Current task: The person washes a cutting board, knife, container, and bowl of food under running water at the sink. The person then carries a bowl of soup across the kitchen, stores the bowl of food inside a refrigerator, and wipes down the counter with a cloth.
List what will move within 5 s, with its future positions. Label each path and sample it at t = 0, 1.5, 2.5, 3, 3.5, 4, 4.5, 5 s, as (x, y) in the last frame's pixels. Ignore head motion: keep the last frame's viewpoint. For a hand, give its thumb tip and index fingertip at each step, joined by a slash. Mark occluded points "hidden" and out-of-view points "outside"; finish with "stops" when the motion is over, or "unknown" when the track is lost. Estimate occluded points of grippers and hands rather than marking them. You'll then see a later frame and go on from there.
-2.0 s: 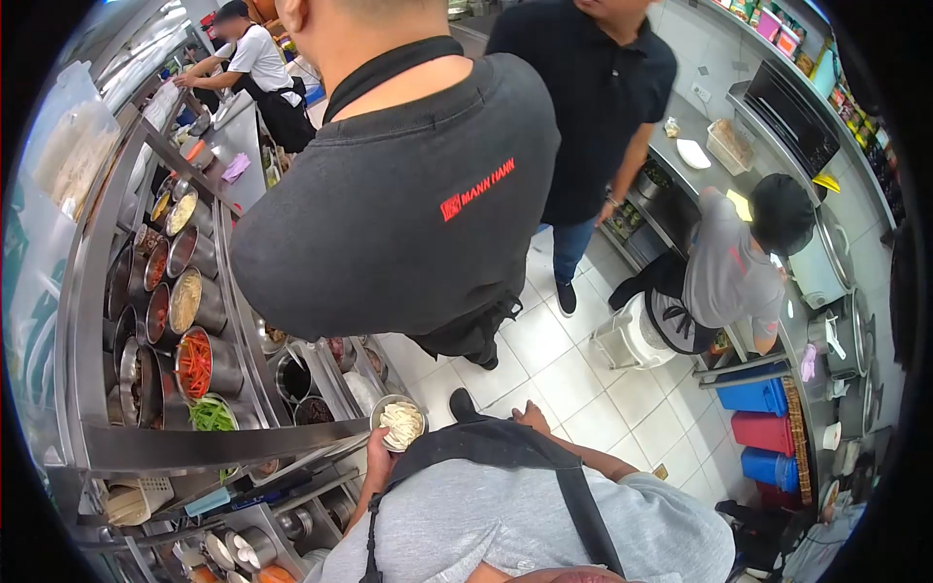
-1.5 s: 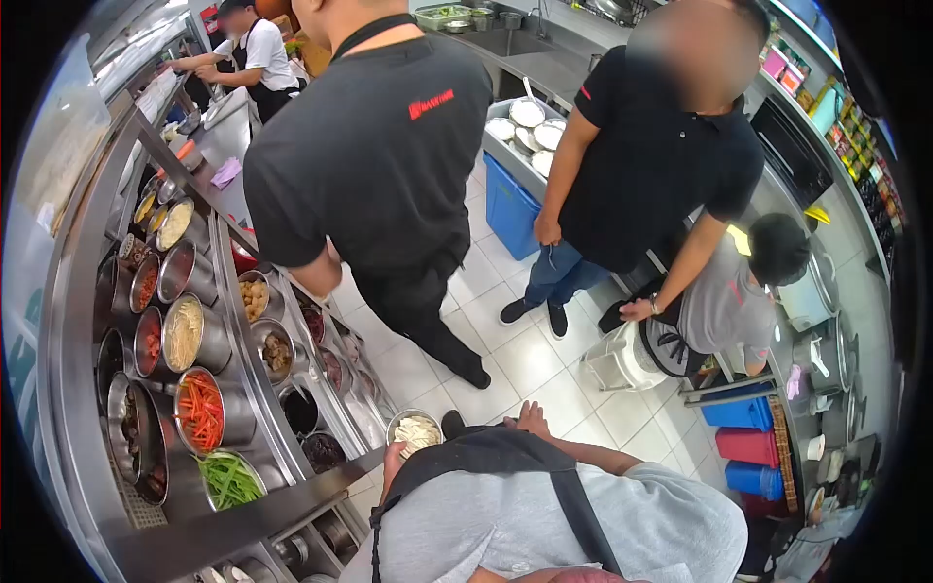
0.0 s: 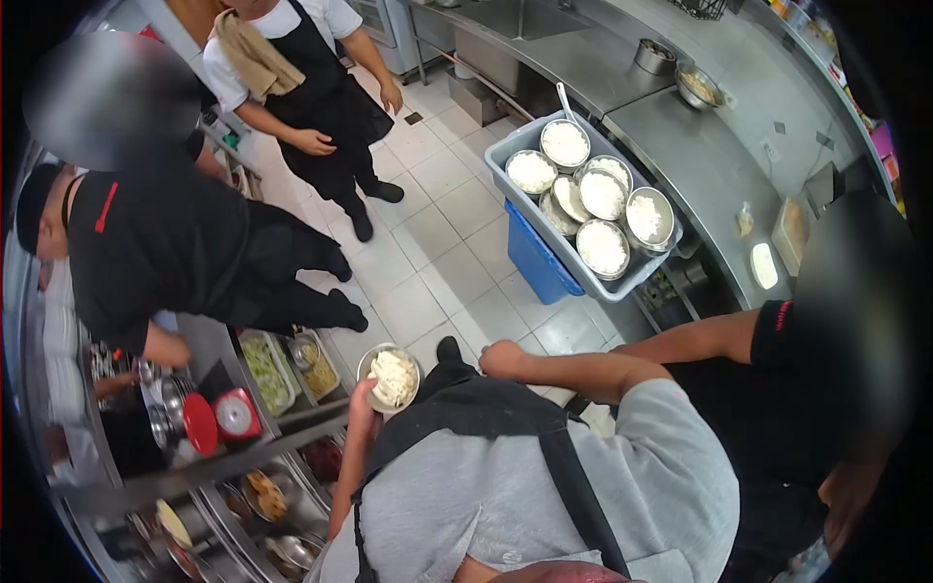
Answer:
small steel bowl of white food strips: (389, 377) (509, 52) (446, 5) outside (514, 5) (547, 6) (545, 15) (537, 7)
shallow round steel bowl: (531, 172) (530, 173) (550, 41) stops
chrome faucet handle: hidden hidden outside outside (563, 7) stops
left hand: (372, 379)/(385, 366) (503, 36)/(512, 50) outside/(446, 4) outside outside/(514, 6) (547, 2)/(549, 4) (544, 8)/(547, 12) (535, 1)/(538, 5)
right hand: (488, 375)/(495, 368) (543, 126)/(545, 134) (531, 12)/(537, 15) outside outside stops

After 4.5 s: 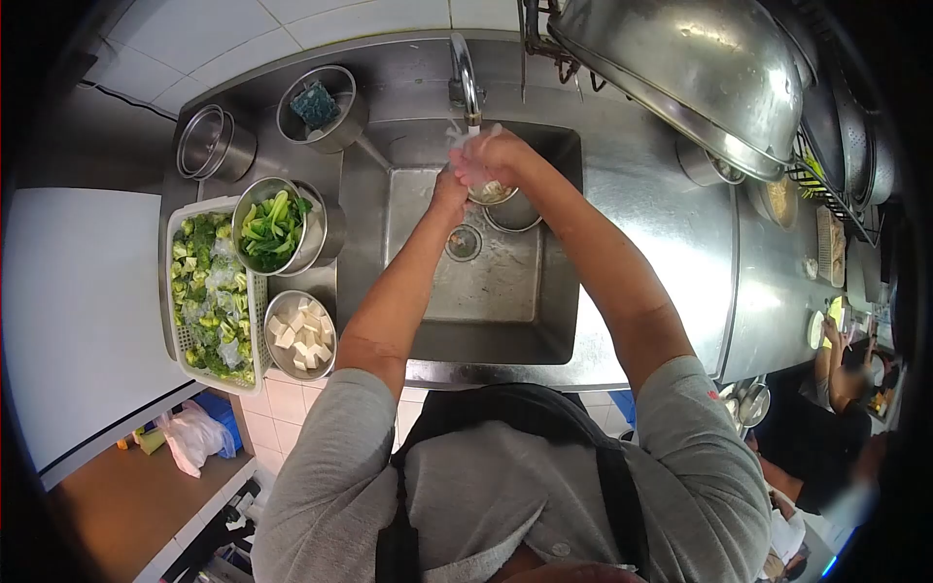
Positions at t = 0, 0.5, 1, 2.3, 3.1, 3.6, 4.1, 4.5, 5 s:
small steel bowl of white food strips: (490, 185) (452, 175) (458, 187) (458, 210) (387, 232) (410, 218) (404, 206) (427, 191) (441, 189)
left hand: (467, 163)/(475, 163) (432, 162)/(439, 161) (438, 172)/(443, 171) (440, 199)/(444, 192) (361, 233)/(369, 221) (384, 217)/(386, 210) (415, 206)/(382, 183) (446, 195)/(410, 165) (460, 197)/(421, 161)
right hand: (461, 153)/(451, 153) (453, 153)/(445, 156) (457, 150)/(447, 156) (451, 157)/(442, 160) (352, 268)/(378, 225) (375, 229)/(397, 215) (428, 201)/(400, 212) (460, 192)/(409, 198) (486, 197)/(424, 181)

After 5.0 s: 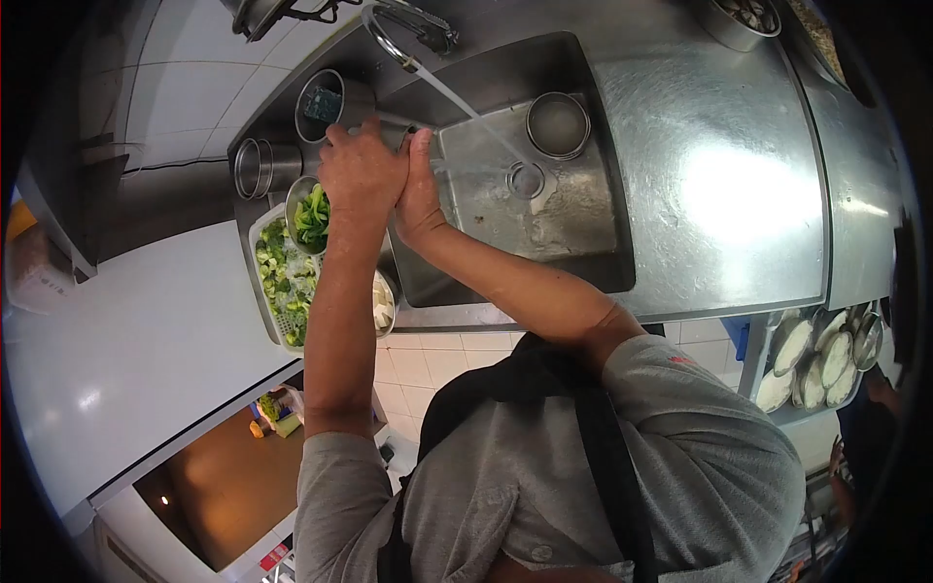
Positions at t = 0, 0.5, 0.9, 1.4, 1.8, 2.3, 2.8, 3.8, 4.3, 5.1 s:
small steel bowl of white food strips: (394, 140) (376, 140) (400, 201) (491, 174) (476, 120) (480, 121) (464, 123) (451, 125) (465, 152) (411, 188)
left hand: (414, 140)/(371, 124) (400, 143)/(352, 128) (377, 214)/(393, 198) (469, 168)/(474, 151) (458, 106)/(464, 100) (456, 113)/(467, 109) (443, 126)/(448, 113) (429, 127)/(433, 118) (443, 150)/(452, 143) (401, 200)/(408, 188)
right hand: (432, 131)/(380, 139) (424, 135)/(366, 138) (363, 238)/(384, 199) (443, 95)/(440, 97) (445, 89)/(439, 93) (450, 87)/(441, 94) (448, 92)/(440, 101) (448, 89)/(442, 97) (446, 101)/(441, 106) (371, 212)/(408, 176)

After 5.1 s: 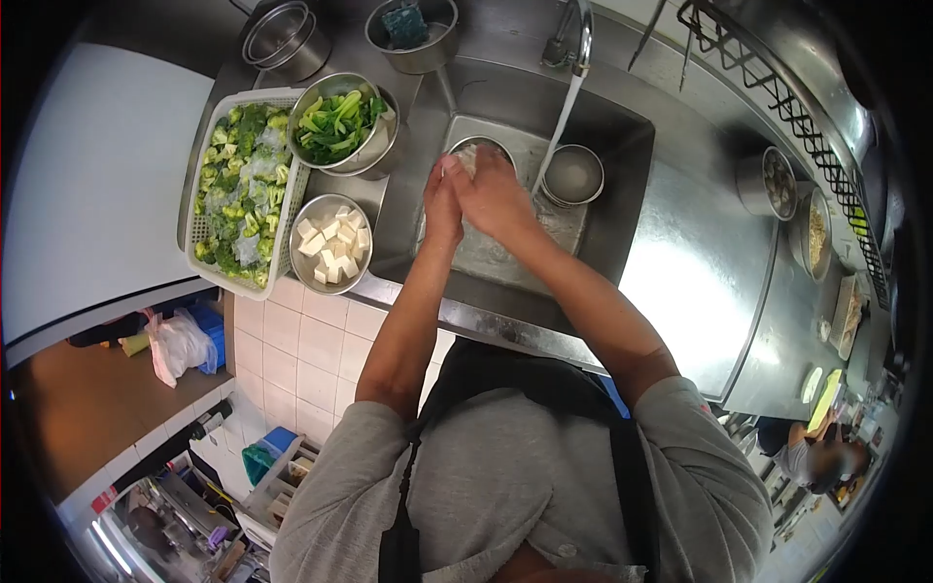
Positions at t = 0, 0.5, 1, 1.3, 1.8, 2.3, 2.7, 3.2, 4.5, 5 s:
small steel bowl of white food strips: (478, 160) (478, 160) (480, 136) (507, 124) (571, 89) (578, 91) (586, 85) (477, 190) (554, 138) (541, 144)
left hand: (452, 163)/(454, 155) (454, 154)/(443, 145) (486, 143)/(462, 108) (517, 135)/(504, 88) (575, 101)/(587, 46) (581, 107)/(595, 53) (591, 110)/(603, 48) (446, 190)/(463, 183) (541, 129)/(546, 120) (526, 132)/(531, 123)
right hand: (449, 160)/(487, 148) (457, 152)/(474, 152) (503, 135)/(460, 140) (536, 132)/(480, 118) (605, 117)/(533, 84) (625, 134)/(549, 80) (637, 138)/(573, 65) (425, 202)/(460, 179) (549, 113)/(541, 114) (552, 126)/(541, 123)

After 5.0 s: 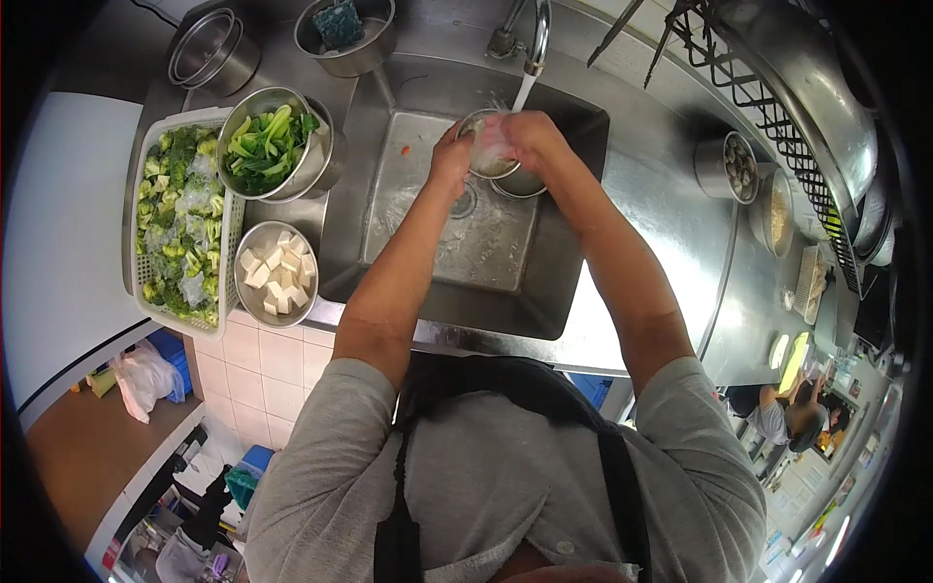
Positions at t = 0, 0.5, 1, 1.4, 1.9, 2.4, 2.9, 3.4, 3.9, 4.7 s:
small steel bowl of white food strips: (488, 144) (471, 154) (464, 155) (477, 180) (436, 271) (423, 310) (336, 383) (251, 481) (208, 493) (136, 442)
left hand: (472, 132)/(477, 121) (455, 143)/(457, 133) (446, 141)/(449, 136) (458, 166)/(459, 157) (415, 263)/(418, 252) (397, 307)/(400, 290) (303, 385)/(313, 361) (236, 486)/(239, 465) (219, 506)/(204, 492) (188, 485)/(191, 481)
right hand: (501, 125)/(489, 122) (496, 125)/(483, 124) (498, 130)/(485, 129) (500, 131)/(489, 132) (530, 53)/(531, 45) (548, 45)/(537, 48) (368, 339)/(376, 330) (245, 479)/(252, 471) (197, 484)/(201, 475) (129, 433)/(133, 428)

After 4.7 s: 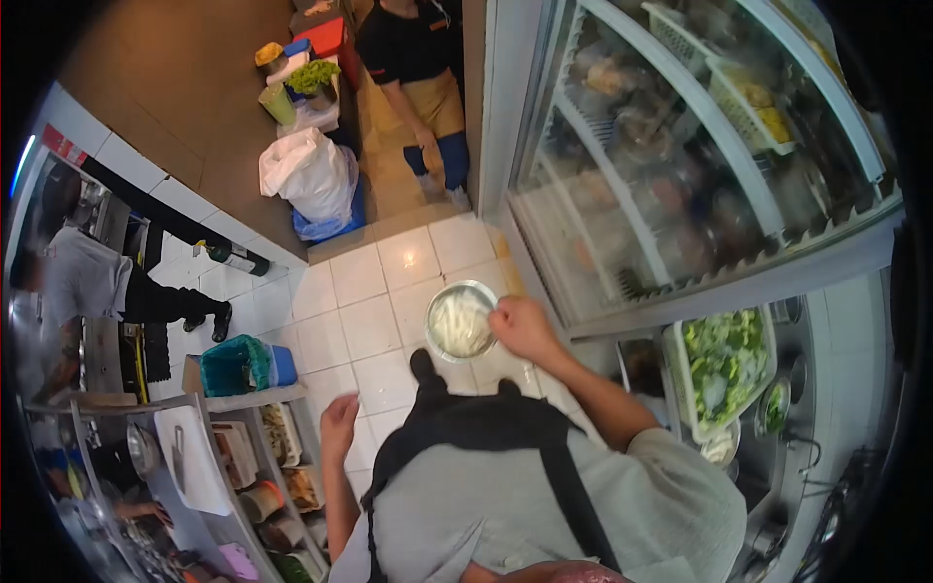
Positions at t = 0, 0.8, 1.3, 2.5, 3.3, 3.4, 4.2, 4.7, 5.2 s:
small steel bowl of white food strips: (462, 321) (425, 204) (435, 140) (372, 102) (371, 128) (380, 136) (515, 184) (564, 205) (622, 189)
glass refrigerator door: (685, 168) (685, 168) (685, 168) (690, 100) (571, 477) (556, 510) (560, 532) stops
left hand: (356, 403)/(356, 398) (406, 197)/(400, 195) (414, 138)/(413, 133) (358, 103)/(356, 99) (361, 120)/(364, 115) (373, 125)/(376, 123) (506, 167)/(509, 163) (555, 195)/(560, 193) (613, 163)/(614, 163)
right hand: (496, 315)/(503, 321) (454, 203)/(462, 216) (482, 109)/(496, 113) (460, 77)/(474, 79) (294, 274)/(321, 306) (300, 314)/(320, 341) (419, 261)/(442, 280) (522, 205)/(544, 209) (577, 205)/(593, 207)

